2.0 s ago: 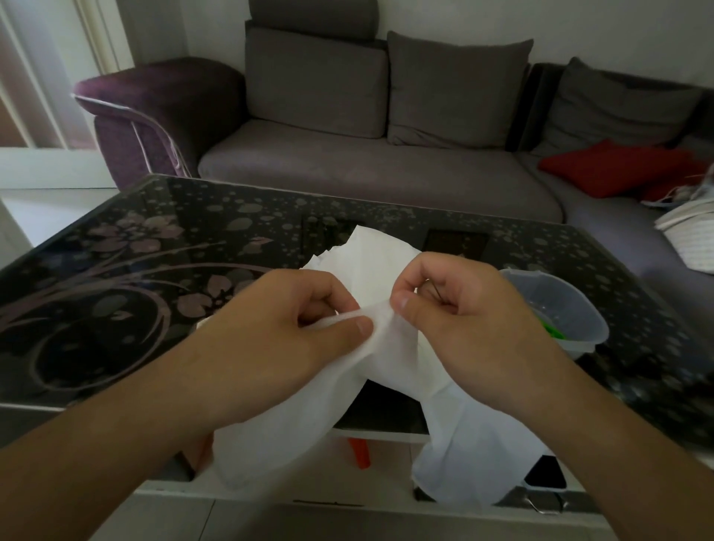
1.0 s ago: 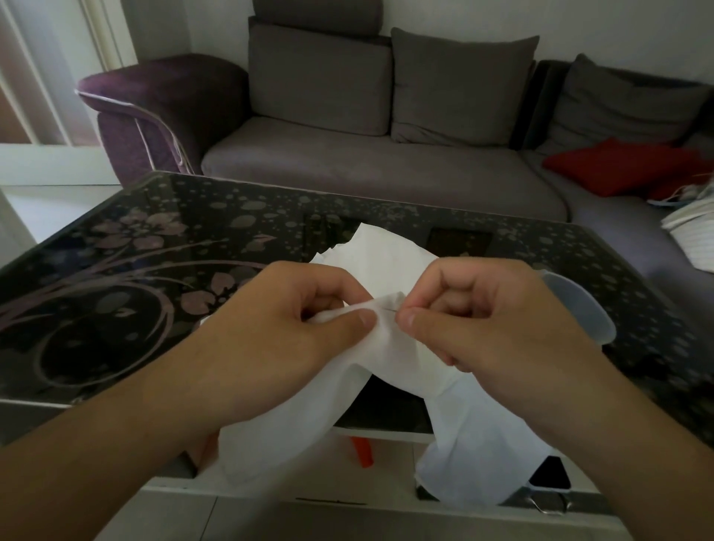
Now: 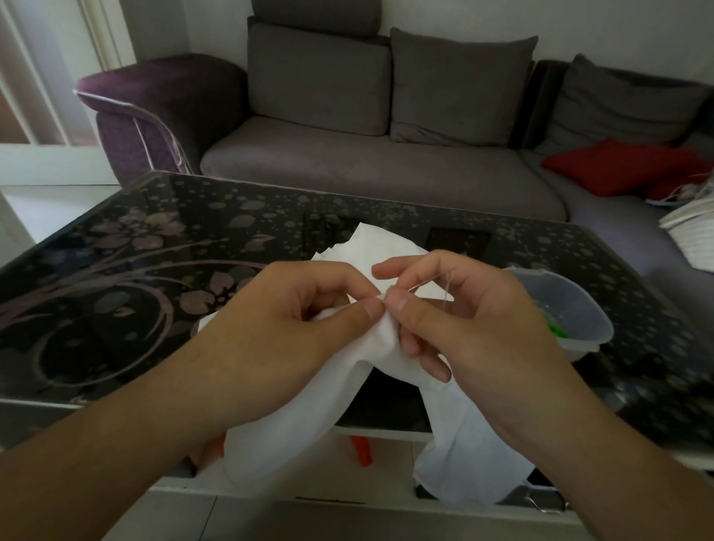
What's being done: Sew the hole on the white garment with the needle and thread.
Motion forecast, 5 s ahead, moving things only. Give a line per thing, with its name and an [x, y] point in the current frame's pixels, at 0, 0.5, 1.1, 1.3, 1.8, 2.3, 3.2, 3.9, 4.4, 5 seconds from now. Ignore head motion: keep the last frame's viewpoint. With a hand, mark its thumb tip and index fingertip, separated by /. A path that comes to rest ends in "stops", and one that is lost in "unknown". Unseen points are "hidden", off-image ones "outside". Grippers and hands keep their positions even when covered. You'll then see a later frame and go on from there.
white garment: [385, 348] [382, 349] [380, 351] [379, 351] [380, 351] [378, 353] [376, 354] [378, 358] [378, 358] [384, 363]
sewing needle with white thread: [415, 288] [419, 288] [424, 285] [420, 286] [416, 289] [415, 293] [409, 301] [405, 312] [396, 298] [397, 311]
left hand: [382, 303]/[399, 319] [371, 302]/[387, 330] [370, 298]/[386, 336] [369, 298]/[384, 334] [370, 298]/[383, 334] [374, 301]/[384, 332] [383, 312]/[394, 334] [385, 324]/[396, 345] [385, 322]/[398, 339] [396, 330]/[411, 344]
right hand: [389, 298]/[385, 303] [402, 297]/[393, 303] [409, 296]/[395, 304] [403, 296]/[393, 303] [400, 298]/[396, 305] [400, 300]/[394, 308] [396, 314]/[391, 325] [384, 331]/[390, 338] [411, 273]/[391, 308] [403, 302]/[404, 338]

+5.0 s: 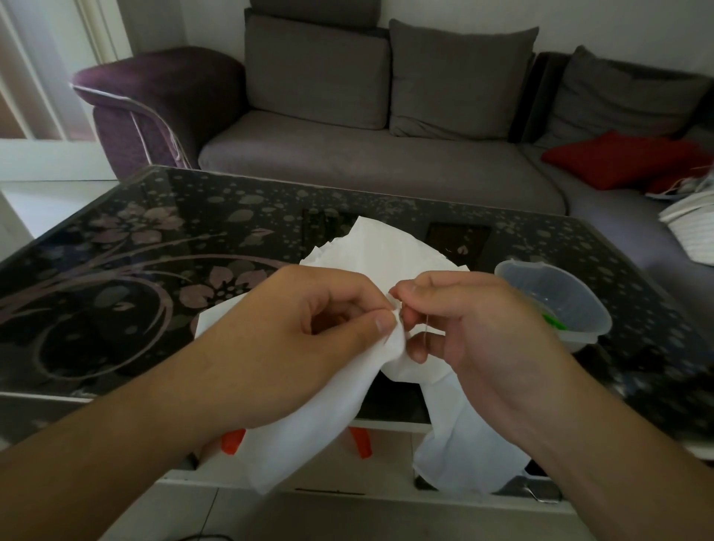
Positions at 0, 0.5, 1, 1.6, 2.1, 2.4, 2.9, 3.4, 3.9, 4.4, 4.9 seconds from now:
sewing needle with white thread: [396, 301] [391, 296] [387, 297] [399, 294] [460, 229] [447, 292] [475, 263] [507, 243] [428, 312] [451, 270] [462, 255]
left hand: [395, 319]/[410, 333] [384, 305]/[402, 326] [382, 299]/[395, 321] [377, 302]/[386, 329] [364, 303]/[374, 330] [366, 300]/[375, 327] [366, 298]/[377, 313] [383, 306]/[396, 317] [375, 311]/[385, 329] [370, 307]/[383, 323] [372, 301]/[383, 320]
right hand: [402, 292]/[402, 328] [401, 284]/[407, 332] [408, 296]/[399, 272] [406, 286]/[405, 284] [453, 244]/[446, 262] [382, 307]/[396, 305] [420, 263]/[422, 271] [458, 236]/[452, 241] [371, 310]/[370, 314] [410, 274]/[406, 287] [439, 251]/[432, 250]

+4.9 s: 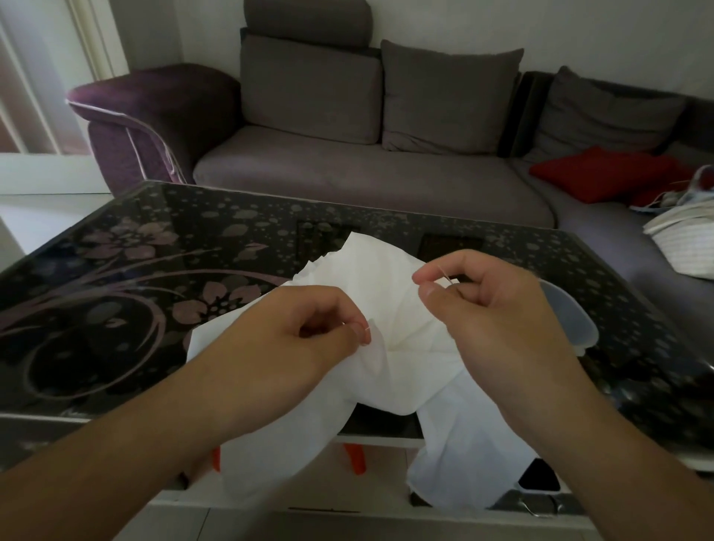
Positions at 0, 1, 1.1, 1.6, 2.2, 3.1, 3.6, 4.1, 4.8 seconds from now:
sewing needle with white thread: [446, 280] [447, 286] [452, 277] [471, 257] [490, 265] [417, 310] [391, 311] [378, 333] [388, 320]
left hand: [360, 325]/[371, 344] [356, 333]/[370, 350] [356, 333]/[370, 351] [354, 332]/[367, 353] [336, 337]/[376, 324] [360, 336]/[366, 347] [357, 331]/[366, 339] [361, 332]/[371, 341] [360, 316]/[364, 330]
right hand: [425, 276]/[418, 275] [416, 282]/[408, 294] [424, 279]/[415, 290] [459, 256]/[456, 274] [460, 274]/[447, 257] [386, 309]/[385, 322] [398, 318]/[387, 327] [377, 320]/[376, 332] [368, 327]/[372, 328]

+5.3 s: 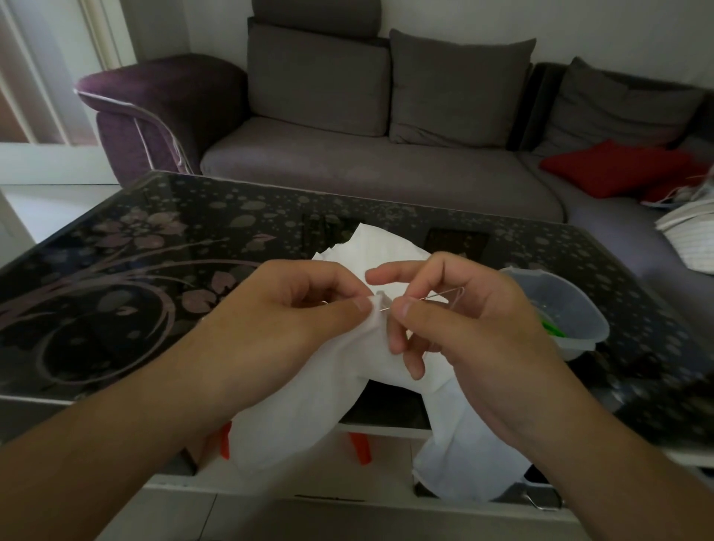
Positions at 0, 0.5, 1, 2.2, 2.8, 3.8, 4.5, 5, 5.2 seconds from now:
sewing needle with white thread: [411, 302] [416, 301] [413, 304] [423, 296] [421, 296] [418, 300] [412, 307] [401, 314] [398, 313]
left hand: [371, 301]/[385, 321] [372, 307]/[386, 322] [365, 309]/[385, 325] [371, 310]/[386, 329] [368, 306]/[379, 328] [369, 305]/[378, 325] [381, 315]/[390, 331] stops
right hand: [396, 309]/[400, 320] [399, 308]/[397, 311] [396, 312]/[399, 326] [403, 304]/[396, 310] [401, 305]/[398, 311] [402, 307]/[396, 320] [391, 320]/[395, 324] [390, 312]/[382, 323] [408, 300]/[397, 320]

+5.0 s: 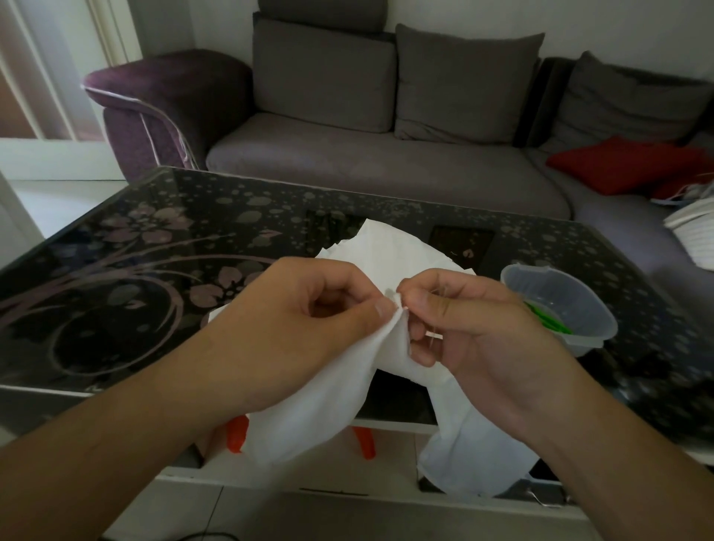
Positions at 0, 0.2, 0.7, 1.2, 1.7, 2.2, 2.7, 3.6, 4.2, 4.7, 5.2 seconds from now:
sewing needle with white thread: [411, 306] [408, 305] [401, 314] [405, 317] [400, 311] [398, 314] [399, 316] [401, 312] [390, 316] [402, 302] [466, 229]
left hand: [390, 306]/[399, 323] [390, 305]/[400, 320] [389, 311]/[398, 326] [393, 316]/[403, 332] [393, 319]/[405, 333] [387, 310]/[399, 326] [391, 315]/[405, 329] [394, 315]/[400, 331] [385, 312]/[394, 329] [386, 307]/[395, 328] [376, 305]/[384, 324]
right hand: [399, 304]/[391, 315] [417, 293]/[406, 312] [419, 303]/[402, 329] [418, 298]/[408, 329] [407, 303]/[395, 331] [413, 306]/[398, 326] [416, 308]/[403, 331] [416, 297]/[395, 294] [396, 309]/[389, 309] [416, 296]/[411, 288] [455, 259]/[451, 272]

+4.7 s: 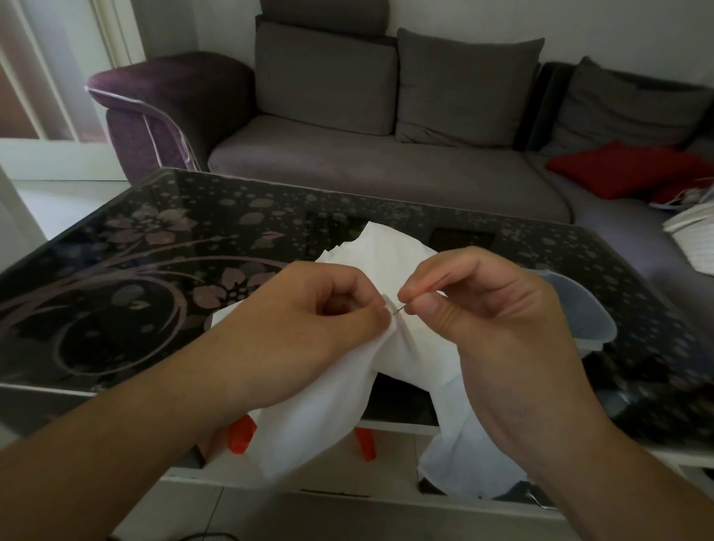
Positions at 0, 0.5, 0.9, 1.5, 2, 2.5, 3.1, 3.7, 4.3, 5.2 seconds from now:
sewing needle with white thread: [404, 306] [466, 234] [455, 302] [479, 285] [520, 252] [458, 301] [492, 280] [474, 286] [504, 260] [444, 307]
left hand: [387, 311]/[396, 331] [378, 308]/[386, 327] [378, 304]/[385, 326] [388, 314]/[406, 329] [393, 314]/[404, 328] [392, 318]/[405, 331] [386, 319]/[399, 333] [386, 320]/[399, 331] [382, 316]/[399, 332] [375, 316]/[402, 301]
right hand: [417, 300]/[413, 292] [455, 264]/[451, 276] [393, 315]/[405, 312] [421, 298]/[436, 313] [468, 270]/[468, 268] [405, 313]/[414, 327] [447, 295]/[439, 278] [428, 301]/[439, 314] [469, 282]/[468, 269] [402, 304]/[401, 319]

